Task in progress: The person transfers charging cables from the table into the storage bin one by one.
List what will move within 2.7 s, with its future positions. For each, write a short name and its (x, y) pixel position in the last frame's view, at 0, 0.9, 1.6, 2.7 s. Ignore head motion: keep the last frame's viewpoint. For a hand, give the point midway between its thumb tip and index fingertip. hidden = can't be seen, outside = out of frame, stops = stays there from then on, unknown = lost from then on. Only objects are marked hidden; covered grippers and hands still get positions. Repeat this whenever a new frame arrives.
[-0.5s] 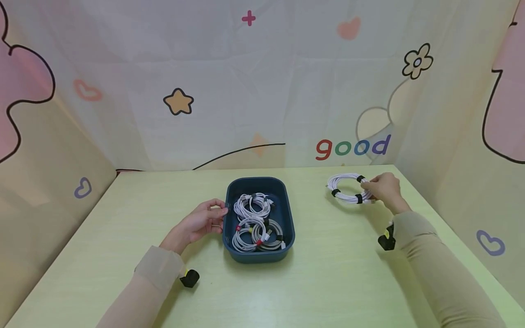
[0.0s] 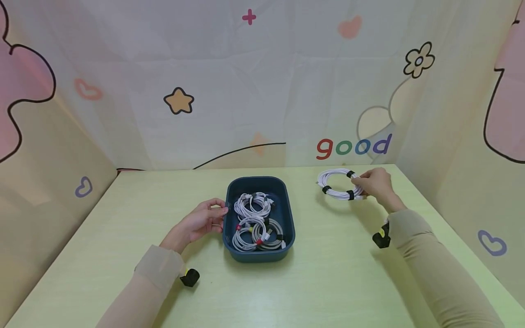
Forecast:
coiled white cable with black ties: (340, 184) (320, 179) (296, 180) hidden
right hand: (352, 181) (333, 174) (310, 174) unknown

